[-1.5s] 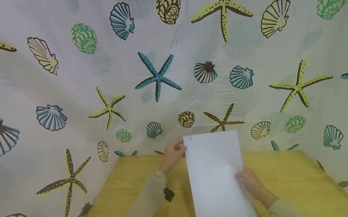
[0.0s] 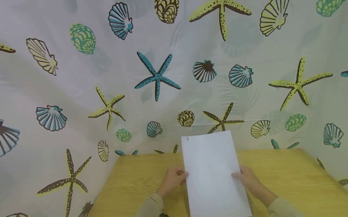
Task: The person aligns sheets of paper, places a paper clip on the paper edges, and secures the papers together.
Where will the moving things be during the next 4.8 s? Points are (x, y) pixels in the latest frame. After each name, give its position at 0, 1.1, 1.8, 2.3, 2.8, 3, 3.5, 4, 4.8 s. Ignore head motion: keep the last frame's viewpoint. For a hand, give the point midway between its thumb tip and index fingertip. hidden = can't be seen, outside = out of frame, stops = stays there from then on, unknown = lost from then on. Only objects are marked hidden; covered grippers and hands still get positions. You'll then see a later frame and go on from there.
stack of white paper sheets: (214, 174) (212, 182) (212, 186) (213, 189) (212, 189) (213, 190) stops
small paper clip: (188, 139) (189, 149) (191, 157) (192, 161) (192, 163) (192, 163) (191, 165) stops
left hand: (189, 171) (188, 177) (189, 183) (189, 186) (189, 187) stops
right hand: (231, 167) (230, 174) (230, 181) (231, 185) (231, 187) (232, 189) (233, 188) (234, 190) (235, 191)

